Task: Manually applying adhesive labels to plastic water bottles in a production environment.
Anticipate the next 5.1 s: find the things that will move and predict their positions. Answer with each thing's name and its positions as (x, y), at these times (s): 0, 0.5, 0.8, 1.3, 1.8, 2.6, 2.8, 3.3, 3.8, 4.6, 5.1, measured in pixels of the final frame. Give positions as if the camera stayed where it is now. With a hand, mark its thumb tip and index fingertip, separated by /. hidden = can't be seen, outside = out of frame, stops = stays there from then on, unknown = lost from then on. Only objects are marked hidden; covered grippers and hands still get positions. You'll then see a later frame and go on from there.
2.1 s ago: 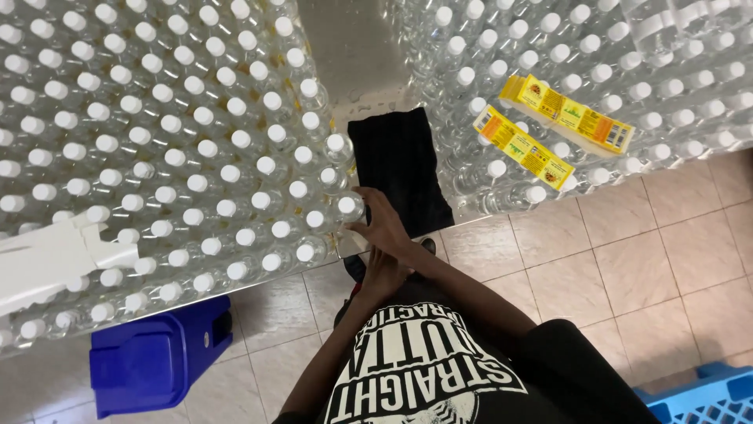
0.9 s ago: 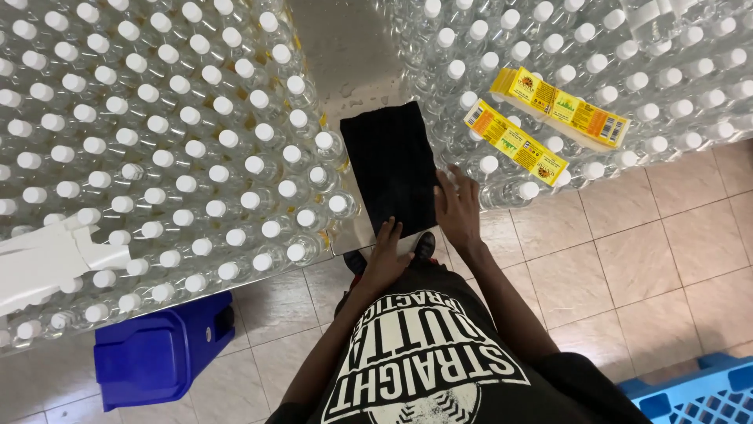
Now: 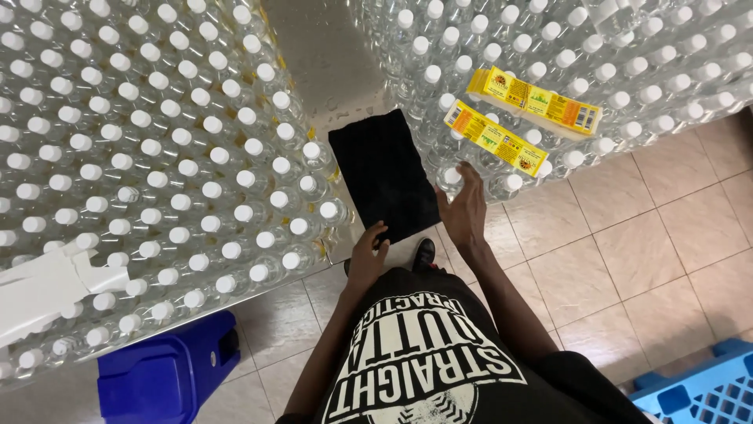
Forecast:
clear water bottle with white cap: (451, 181) (399, 195) (393, 199) (394, 193) stops
yellow adhesive label: hidden hidden hidden hidden hidden (492, 138) (492, 135) (437, 193) (433, 200) (386, 194) (433, 215)
white backing paper strip: hidden hidden hidden hidden hidden hidden hidden hidden hidden (427, 217) (429, 251)
left hand: (386, 238)/(386, 224) (391, 253)/(393, 239) (388, 259)/(391, 245) (355, 193)/(371, 182) (413, 204)/(441, 178) (423, 220)/(432, 184) (425, 218)/(429, 184) (409, 191)/(400, 175) (422, 200)/(418, 191) (349, 178)/(351, 175) (436, 211)/(432, 196)
right hand: (437, 187)/(459, 167) (384, 173)/(401, 141) (371, 175)/(382, 147) (372, 233)/(369, 207) (438, 181)/(434, 132) (481, 151)/(486, 146) (492, 148)/(493, 144) (449, 197)/(453, 177) (429, 208)/(433, 185) (444, 226)/(439, 215) (448, 218)/(447, 208)

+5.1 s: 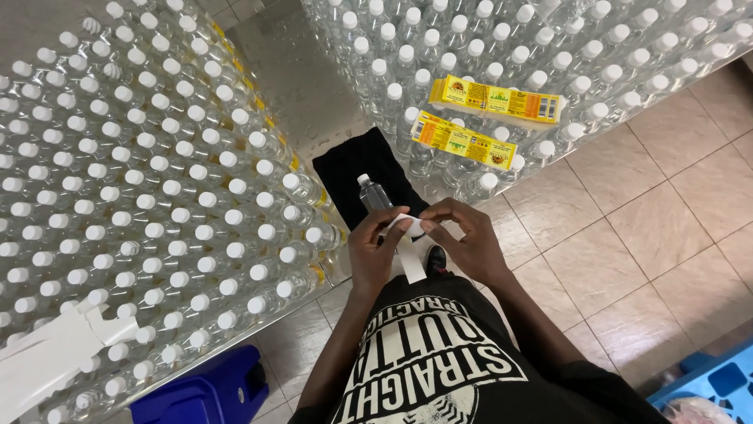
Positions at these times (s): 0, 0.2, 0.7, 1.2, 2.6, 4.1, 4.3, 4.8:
yellow adhesive label: (408, 224) (407, 227) (424, 196) (408, 221) (360, 198) (397, 226) stops
white backing paper strip: (411, 259) (399, 269) (401, 220) (387, 225) outside hidden hidden hidden
left hand: (411, 219)/(405, 205) (411, 222)/(402, 205) (369, 221)/(384, 198) (391, 220)/(406, 201) outside (384, 229)/(379, 239) stops
right hand: (422, 224)/(420, 215) (422, 224)/(416, 216) (443, 196)/(433, 192) (404, 221)/(395, 215) (402, 209)/(395, 197) (407, 221)/(415, 219) (405, 221)/(411, 218) (405, 225)/(409, 222)

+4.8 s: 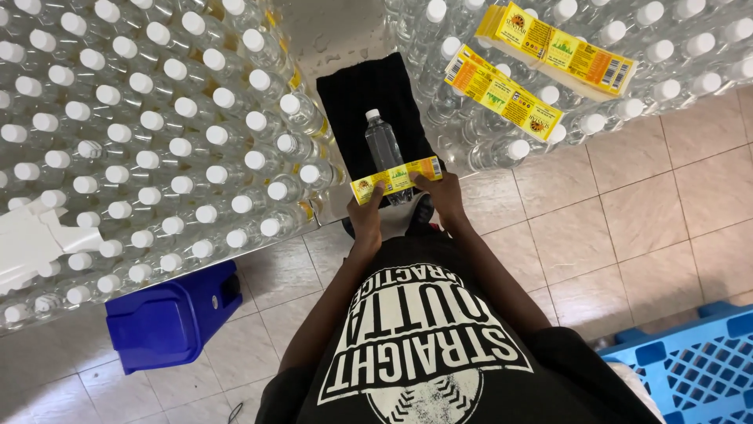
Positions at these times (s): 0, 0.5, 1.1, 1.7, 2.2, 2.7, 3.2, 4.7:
clear water bottle with white cap: (385, 151) (385, 151) (385, 151) (392, 152) (373, 164) (381, 180) (422, 179) (389, 214)
yellow adhesive label: (397, 179) (396, 180) (395, 179) (415, 182) (412, 175) (408, 216) (368, 180) (371, 206)
left hand: (386, 180)/(379, 185) (385, 181)/(380, 188) (388, 180)/(383, 185) (366, 174)/(356, 147) (368, 138)/(338, 129) (394, 166)/(368, 142) (452, 194)/(430, 132) (384, 243)/(365, 213)
right hand: (410, 178)/(415, 174) (410, 180)/(413, 178) (403, 182)/(414, 171) (413, 205)/(434, 160) (388, 214)/(417, 165) (409, 207)/(406, 155) (413, 198)/(431, 158) (387, 231)/(388, 193)

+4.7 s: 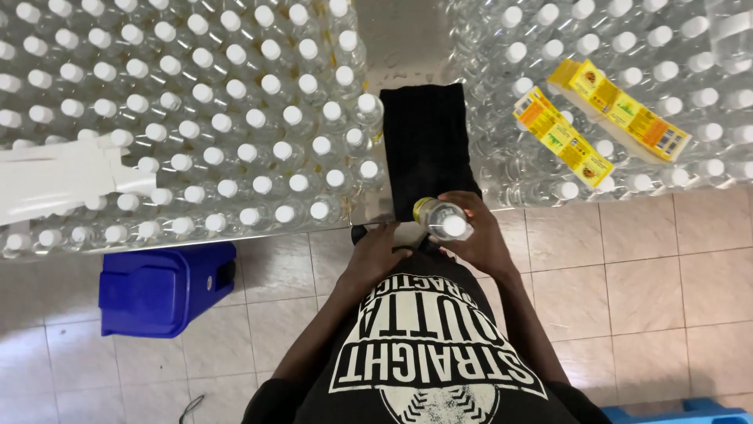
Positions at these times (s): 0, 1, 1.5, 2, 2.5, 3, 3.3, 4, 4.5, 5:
clear water bottle with white cap: (441, 219) (358, 208) stops
yellow adhesive label: hidden hidden hidden hidden hidden hidden hidden (747, 103) (549, 156) (436, 214)
thin stack of yellow labels: (564, 138) (564, 138) (564, 138) (560, 130) (615, 103) (649, 98) (719, 98) (726, 93) (746, 96) (746, 96)
thick stack of yellow labels: (620, 111) (620, 111) (620, 111) (620, 111) (614, 104) (649, 99) (720, 98) (728, 99) (725, 107) (725, 107)
left hand: (413, 253)/(399, 222) (372, 228)/(379, 218) (416, 246)/(427, 238) (463, 208)/(467, 200) (495, 190)/(497, 181) (503, 189)/(504, 180) (512, 185)/(510, 180) (473, 189)/(473, 182) (477, 201)/(481, 171) (419, 204)/(412, 190)
right hand: (431, 237)/(441, 201) (381, 219)/(387, 199) (502, 194)/(512, 181) (543, 142)/(564, 108) (592, 128)/(616, 85) (637, 116)/(652, 84) (703, 123)/(737, 79) (746, 92)/(736, 95) (565, 165)/(569, 156) (540, 185)/(559, 176)

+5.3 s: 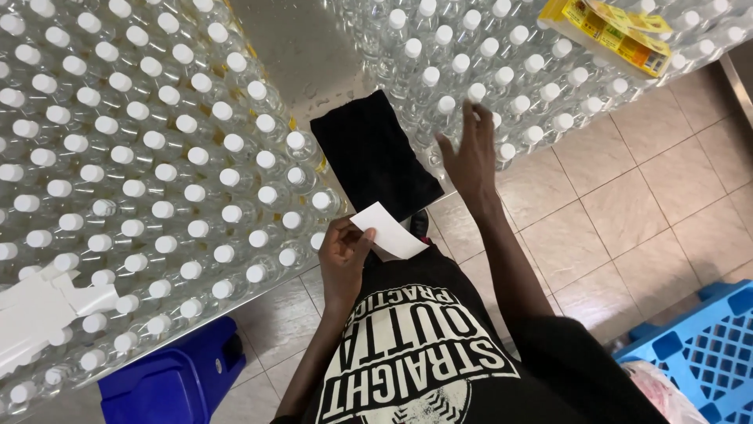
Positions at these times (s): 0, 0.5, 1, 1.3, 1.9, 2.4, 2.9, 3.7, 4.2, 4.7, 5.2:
clear water bottle with white cap: (440, 119) (439, 134) (386, 175) (381, 176) (384, 168) stops
yellow adhesive label: (389, 232) (387, 248) (372, 265) (385, 256) (425, 181) (446, 177) (405, 158) (456, 168) (423, 185) (426, 145) (415, 162)
white backing paper strip: hidden hidden hidden hidden hidden hidden (437, 173) (457, 201) (389, 195) (82, 290) outside
left hand: (371, 229)/(362, 221) (362, 242)/(354, 237) (334, 262)/(340, 264) (353, 254)/(345, 247) (422, 192)/(423, 190) (434, 179)/(436, 180) (387, 150)/(383, 149) (475, 190)/(451, 148) (363, 185)/(381, 170) (14, 340)/(9, 319) outside
right hand: (436, 135)/(465, 101) (420, 141)/(451, 111) (363, 153)/(378, 136) (366, 155)/(374, 129) (423, 195)/(427, 161) (445, 170)/(441, 161) (464, 188)/(456, 179) (456, 162)/(456, 162) (441, 175)/(435, 167) (467, 136)/(461, 123) (453, 158)/(441, 148)

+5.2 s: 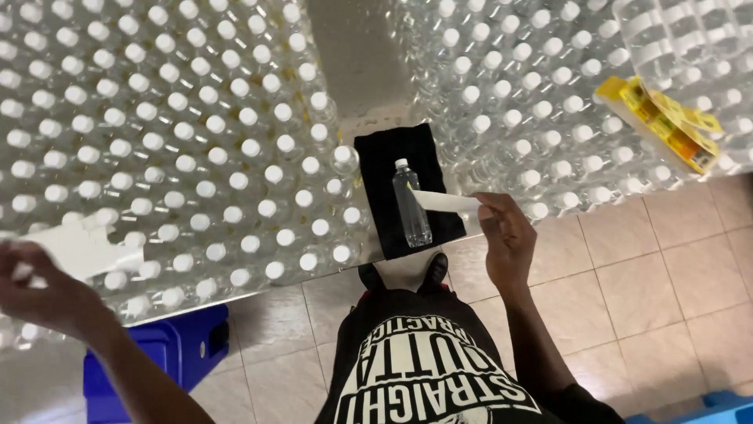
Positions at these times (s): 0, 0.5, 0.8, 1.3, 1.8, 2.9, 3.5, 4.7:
clear water bottle with white cap: (412, 205) (412, 205) (412, 205) (412, 205) (412, 205) (412, 205) (416, 198) (442, 217)
yellow adhesive label: (448, 203) (413, 224) (437, 213) (437, 214) (421, 221) (419, 225) (421, 218) (456, 244)
left hand: (22, 231)/outside (391, 218)/(387, 205) (420, 211)/(415, 207) (420, 214)/(415, 221) (408, 218)/(400, 224) (408, 223)/(402, 230) (414, 219)/(406, 226) (455, 206)/(422, 187)
right hand: (486, 208)/(476, 195) (470, 260)/(449, 264) (484, 238)/(475, 219) (458, 214)/(454, 213) (437, 217)/(437, 217) (433, 220)/(435, 221) (428, 218)/(441, 213) (451, 244)/(466, 202)

